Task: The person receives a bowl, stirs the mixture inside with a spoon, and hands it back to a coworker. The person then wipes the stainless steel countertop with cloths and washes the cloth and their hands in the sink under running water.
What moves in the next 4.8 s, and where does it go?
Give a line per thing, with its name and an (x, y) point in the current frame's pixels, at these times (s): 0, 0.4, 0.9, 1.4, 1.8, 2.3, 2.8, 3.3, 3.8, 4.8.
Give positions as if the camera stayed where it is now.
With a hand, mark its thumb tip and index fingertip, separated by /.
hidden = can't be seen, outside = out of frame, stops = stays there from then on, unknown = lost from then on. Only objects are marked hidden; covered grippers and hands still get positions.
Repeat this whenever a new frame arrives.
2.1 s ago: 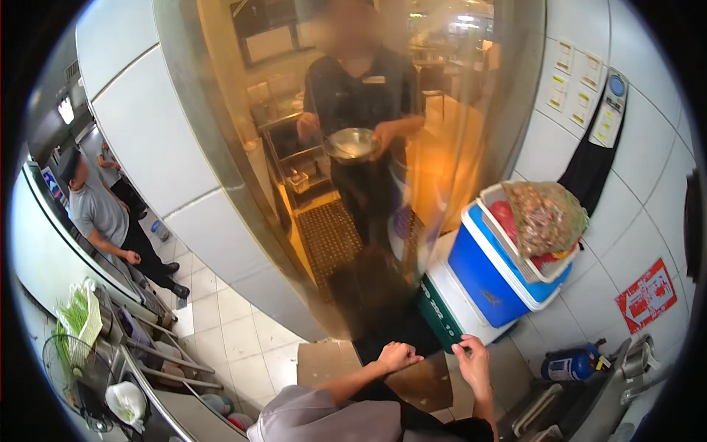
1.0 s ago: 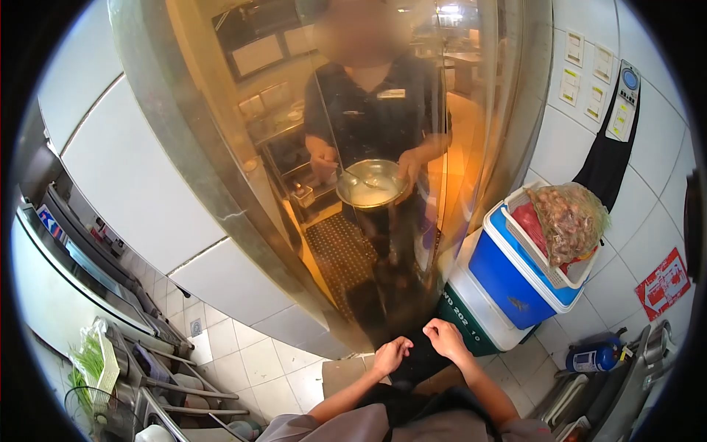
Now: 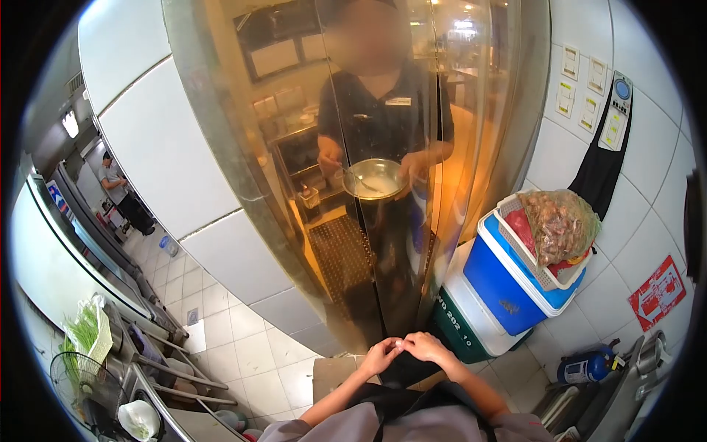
stainless steel bowl: (374, 180) (374, 180) (374, 180) (374, 180) (374, 180) (374, 180) (348, 189) (376, 213) (389, 266) (478, 318)
metal fork: (363, 183) (363, 183) (363, 183) (363, 183) (363, 183) (363, 183) (363, 183) (363, 183) (363, 183) (486, 351)
clear plastic strip curtain: (389, 208) (389, 208) (389, 208) (386, 210) (399, 214) (420, 202) (448, 195) (494, 222) (506, 185) (506, 185)
left hand: (403, 348)/(402, 340) (395, 352)/(392, 342) (390, 340)/(386, 323) (383, 318)/(383, 306) (393, 304)/(391, 287) (336, 247)/(319, 250) (329, 207)/(334, 211) (355, 236)/(356, 228) (350, 288)/(349, 269) (450, 331)/(454, 319)
right hand: (399, 342)/(404, 345) (404, 352)/(412, 357) (381, 308)/(377, 296) (378, 269)/(370, 259) (386, 249)/(402, 230) (370, 240)/(388, 229) (426, 268)/(429, 276) (459, 290)/(464, 304) (394, 231)/(388, 226) (503, 364)/(502, 355)

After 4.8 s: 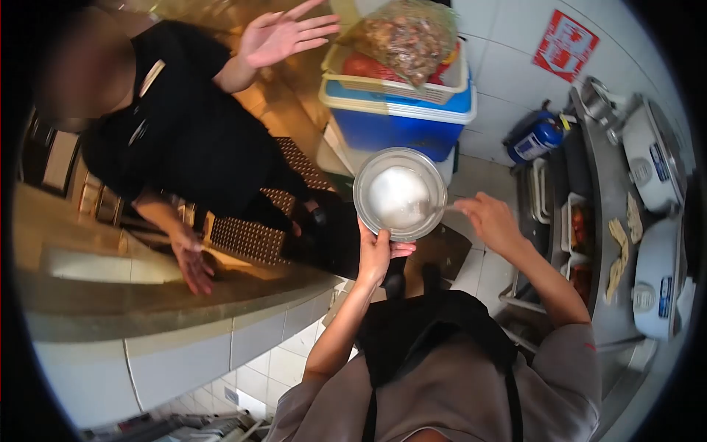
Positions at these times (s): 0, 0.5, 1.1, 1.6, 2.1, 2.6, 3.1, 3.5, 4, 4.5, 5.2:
stainless steel bowl: (400, 194) (515, 232) (584, 315) (599, 337) (598, 350) (597, 354) (596, 336) (590, 308) (569, 289) (555, 285) (519, 295)
metal fork: (437, 208) (519, 265) (579, 322) (584, 349) (582, 358) (571, 362) (577, 333) (576, 303) (554, 273) (532, 249) (502, 235)
left hand: (385, 228)/(377, 211) (477, 251)/(477, 228) (543, 314)/(549, 298) (563, 332)/(568, 317) (563, 339)/(569, 324) (561, 341)/(566, 328) (553, 326)/(559, 310) (539, 300)/(542, 280) (511, 277)/(509, 256) (491, 268)/(485, 247) (454, 257)/(436, 234)
right hand: (470, 213)/(460, 205) (536, 285)/(533, 275) (580, 345)/(583, 336) (580, 369)/(582, 362) (578, 378)/(579, 373) (570, 379)/(571, 374) (576, 356)/(577, 349) (581, 320)/(580, 312) (560, 284)/(558, 278) (545, 258)/(541, 252) (517, 235)/(512, 229)

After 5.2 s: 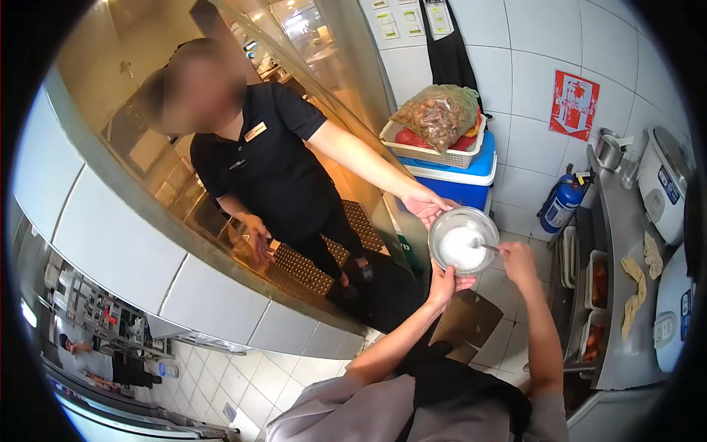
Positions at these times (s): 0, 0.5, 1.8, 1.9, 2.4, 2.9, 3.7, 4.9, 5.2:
stainless steel bowl: (463, 241) (442, 231) (328, 200) (328, 200) (328, 200) hidden hidden hidden hidden
metal fork: (487, 246) (460, 236) (362, 209) (344, 215) hidden hidden hidden hidden hidden
long yellow cloth: (636, 292) (636, 292) (636, 292) (636, 292) (636, 292) (636, 292) (620, 204) (653, 282) (619, 406)
small beige cloth: (653, 256) (653, 256) (653, 256) (653, 256) (653, 256) (653, 256) (653, 256) (646, 231) (655, 249)
left hand: (452, 268)/(440, 252) (432, 257)/(426, 243) (435, 280)/(440, 281) (442, 283)/(446, 284) (475, 300)/(475, 300) (531, 295)/(529, 292) (564, 218)/(563, 221) (640, 234)/(647, 235) (656, 236)/(661, 241)
right hand: (503, 250)/(500, 246) (476, 239)/(472, 239) (389, 192)/(393, 187) (409, 186)/(412, 178) (511, 303)/(513, 301) (621, 294)/(626, 290) (612, 194)/(617, 191) (656, 260)/(661, 263) (631, 400)/(626, 406)

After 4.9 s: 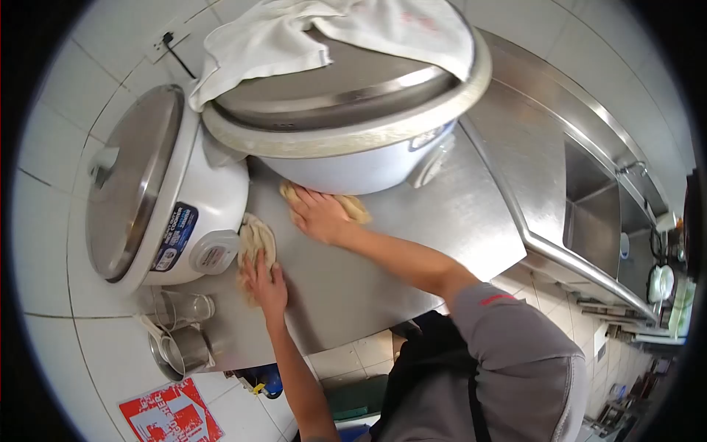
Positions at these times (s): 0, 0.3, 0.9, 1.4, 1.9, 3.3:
long yellow cloth: (329, 203) (517, 185) (415, 205) (397, 268) (525, 196) (457, 93)
small beige cloth: (256, 252) (286, 231) stops
left hand: (273, 270)/(264, 251) (268, 241)/(270, 224) (267, 323)/(262, 305) (344, 241)/(341, 222) (302, 297)/(293, 279) (419, 308)/(409, 301)
right hand: (298, 217)/(293, 196) (524, 178)/(519, 174) (410, 219)/(417, 198) (366, 305)/(352, 287) (525, 185)/(524, 178) (454, 84)/(447, 76)

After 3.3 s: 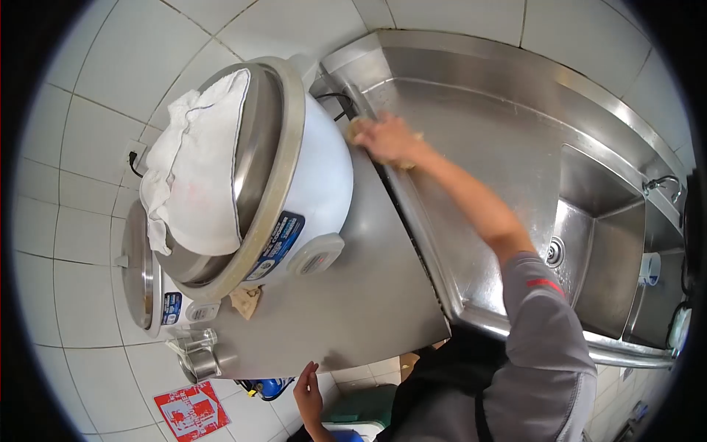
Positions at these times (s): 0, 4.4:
long yellow cloth: (379, 141) (336, 99)
left hand: (312, 373)/(312, 364) (335, 395)/(330, 388)
right hand: (365, 137)/(360, 126) (343, 111)/(335, 104)

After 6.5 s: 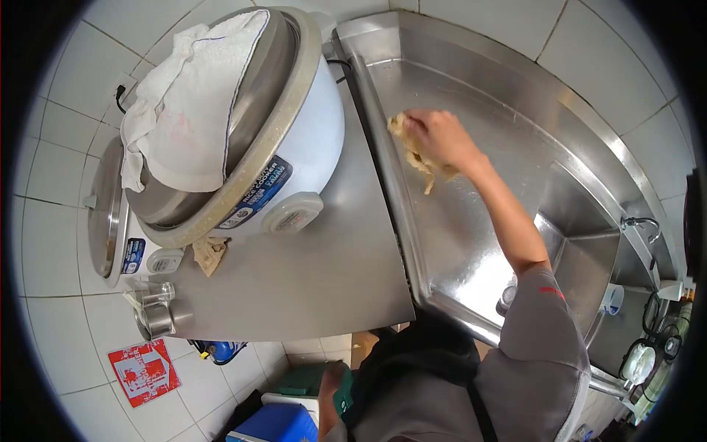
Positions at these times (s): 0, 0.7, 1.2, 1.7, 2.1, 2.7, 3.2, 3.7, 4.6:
long yellow cloth: (418, 149) (443, 177) (415, 156) (387, 131) (397, 147) (420, 162) (434, 244) (441, 293) (457, 340)
left hand: (346, 372)/(347, 367) (397, 313)/(397, 305) (401, 302)/(400, 293) (403, 292)/(402, 280) (403, 286)/(403, 273) (408, 283)/(407, 269) (391, 292)/(395, 269) (400, 295)/(404, 270) (399, 302)/(406, 290)
right hand: (413, 127)/(412, 124) (441, 165)/(441, 160) (372, 110)/(367, 100) (365, 118)/(361, 105) (368, 124)/(365, 117) (372, 140)/(383, 123) (406, 261)/(409, 242) (420, 307)/(419, 285) (431, 365)/(433, 354)

